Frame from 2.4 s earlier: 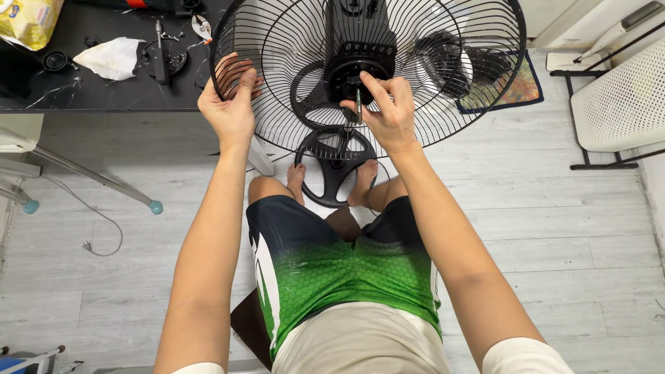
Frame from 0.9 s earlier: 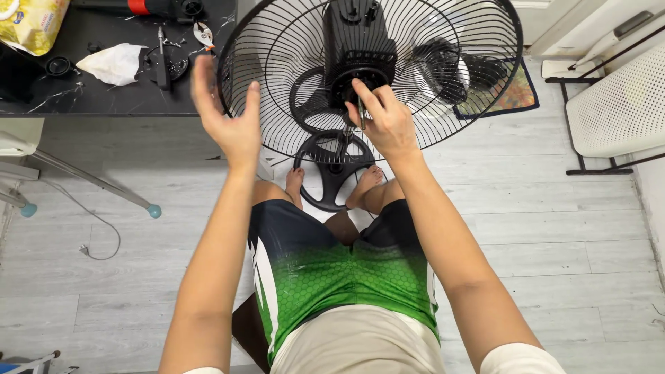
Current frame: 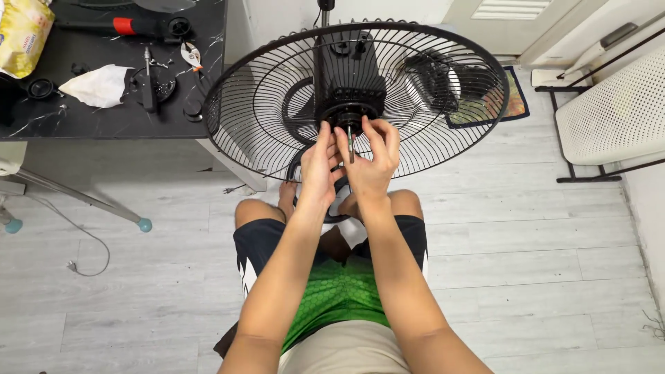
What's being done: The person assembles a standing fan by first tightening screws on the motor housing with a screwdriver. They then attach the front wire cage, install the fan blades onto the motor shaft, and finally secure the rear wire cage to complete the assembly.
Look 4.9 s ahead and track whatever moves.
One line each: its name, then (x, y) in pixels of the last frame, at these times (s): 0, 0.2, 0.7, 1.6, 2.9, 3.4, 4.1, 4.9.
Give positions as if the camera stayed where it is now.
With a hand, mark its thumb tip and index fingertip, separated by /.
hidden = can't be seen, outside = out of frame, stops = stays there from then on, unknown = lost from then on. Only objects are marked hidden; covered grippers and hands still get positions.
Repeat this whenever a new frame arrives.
black plastic cage lock ring: (349, 121) (351, 124) (348, 127) (346, 125) (341, 123) (343, 123) (341, 123) (477, 89)
left hand: (322, 126)/(344, 131) (332, 128)/(337, 132) (330, 130)/(335, 136) (340, 128)/(333, 126) (320, 130)/(331, 134) (322, 129)/(328, 132) (317, 125)/(320, 127) (260, 125)/(222, 109)
right hand: (339, 131)/(364, 120) (341, 133)/(362, 135) (366, 130)/(361, 133) (367, 124)/(344, 133) (329, 118)/(356, 145) (335, 118)/(357, 146) (339, 120)/(358, 148) (435, 98)/(497, 106)

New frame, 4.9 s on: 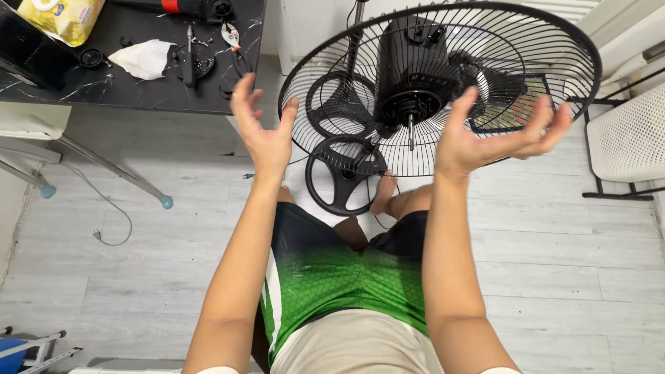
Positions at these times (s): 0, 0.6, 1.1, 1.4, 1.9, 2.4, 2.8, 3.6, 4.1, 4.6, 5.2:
black standing fan with wire cage: (412, 83) (425, 70) (521, 51) (526, 59) (569, 80) stops
translucent gray three-blade propeller: hidden hidden outside outside outside outside outside outside outside outside (370, 41)
left hand: (292, 101)/(257, 81) (314, 74)/(309, 74) (398, 31)/(391, 33) (410, 45)/(405, 47) (402, 59)/(379, 32) (402, 99)/(395, 63) (360, 79)/(360, 49) (243, 62)/(205, 35) (240, 44)/(204, 38) (173, 47)/(183, 32) (306, 69)/(350, 52)
right hand: (472, 85)/(539, 96) (549, 88)/(544, 101) (635, 95)/(624, 111) (622, 104)/(612, 114) (533, 107)/(557, 101) (417, 90)/(424, 79) (365, 74)/(369, 59) (248, 41)/(267, 37) (257, 36)/(253, 37) (283, 64)/(278, 67) (384, 130)/(386, 113)

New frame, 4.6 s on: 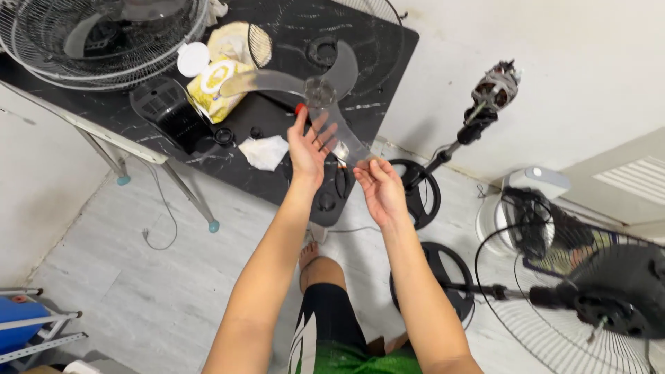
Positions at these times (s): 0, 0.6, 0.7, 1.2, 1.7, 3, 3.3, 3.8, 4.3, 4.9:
translucent gray three-blade propeller: (321, 91) (500, 250) (577, 311) (596, 359) outside (624, 351) (640, 355) (640, 346) outside (651, 330)
left hand: (296, 121)/(305, 107) (400, 181)/(441, 178) (428, 204)/(455, 188) (493, 270)/(502, 252) (519, 297)/(528, 282) (525, 303)/(534, 267) (535, 297)/(550, 265) (548, 293)/(567, 266) (568, 294)/(576, 276) (557, 282)/(556, 256)
right hand: (375, 158)/(370, 159) (447, 251)/(453, 233) (471, 262)/(475, 243) (501, 298)/(508, 281) (499, 308)/(524, 296) (582, 275)/(571, 283) (583, 275)/(571, 282) (563, 308)/(554, 295) (560, 313)/(575, 294) (562, 297)/(565, 284)

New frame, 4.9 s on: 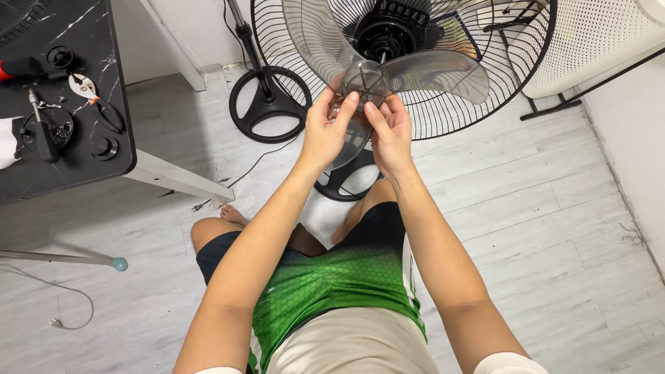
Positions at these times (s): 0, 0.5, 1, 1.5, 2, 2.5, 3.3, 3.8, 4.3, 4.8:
translucent gray three-blade propeller: (365, 83) (359, 97) (367, 96) (373, 88) (374, 89) (375, 92) (380, 90) (380, 85) (384, 77) (380, 67)
left hand: (355, 97)/(348, 73) (348, 101)/(349, 72) (356, 110)/(354, 73) (361, 97)/(358, 64) (362, 97)/(362, 64) (372, 118)/(364, 70) (370, 108)/(372, 69) (371, 99)/(377, 52) (370, 94)/(374, 50) (368, 84)/(368, 31)
right hand: (369, 107)/(370, 93) (373, 114)/(386, 112) (372, 113)/(386, 88) (375, 105)/(385, 79) (374, 104)/(380, 82) (378, 108)/(380, 85) (384, 107)/(386, 83) (383, 102)/(392, 79) (385, 93)/(401, 59) (380, 86)/(421, 43)

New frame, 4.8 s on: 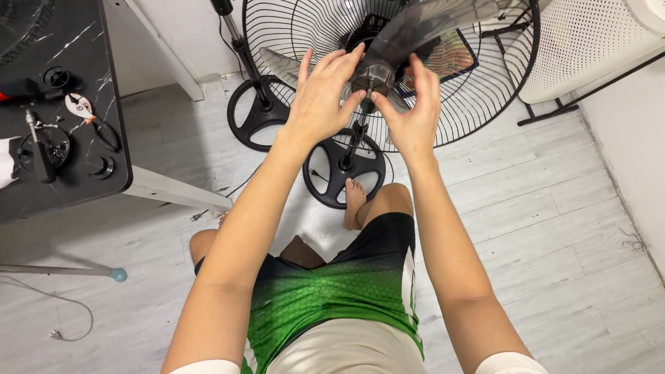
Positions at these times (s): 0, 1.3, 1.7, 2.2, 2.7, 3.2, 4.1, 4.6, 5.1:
translucent gray three-blade propeller: (373, 78) (396, 96) (396, 96) (396, 96) (396, 96) (396, 96) (367, 77) stops
black round blade cap: (100, 167) (100, 167) (117, 176) (106, 176) (218, 110) (361, 110) (361, 97) stops
left hand: (361, 95)/(359, 44) (122, 198)/(87, 175) (89, 201)/(62, 178) (86, 190)/(51, 171) (193, 140)/(183, 101) (333, 128)/(346, 88) (320, 98)/(311, 83) (323, 114)/(292, 81) (318, 106)/(276, 92)
right hand: (372, 97)/(413, 55) (134, 192)/(108, 173) (99, 191)/(88, 165) (90, 182)/(67, 158) (196, 126)/(199, 99) (347, 117)/(363, 100) (353, 114)/(355, 94) (353, 118)/(350, 97) (349, 108)/(365, 91)

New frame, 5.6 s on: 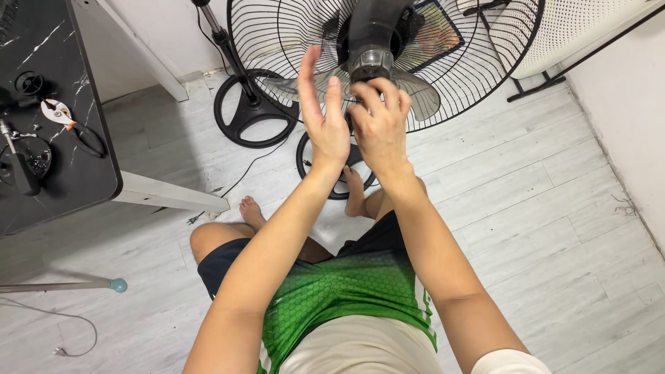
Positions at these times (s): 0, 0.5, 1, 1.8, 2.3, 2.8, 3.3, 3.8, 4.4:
left hand: (332, 85)/(309, 55) (324, 101)/(337, 99) (321, 70)/(305, 41) (310, 102)/(301, 103) (305, 103)/(304, 101) (314, 92)/(303, 90) (326, 70)/(321, 41) (336, 92)/(303, 82) (339, 96)/(342, 97)
right hand: (353, 109)/(350, 99) (349, 110)/(356, 105) (358, 116)/(355, 114) (345, 107)/(354, 101) (334, 119)/(343, 122) (347, 110)/(355, 105) (368, 103)/(351, 80) (365, 102)/(356, 91) (362, 97)/(361, 75)

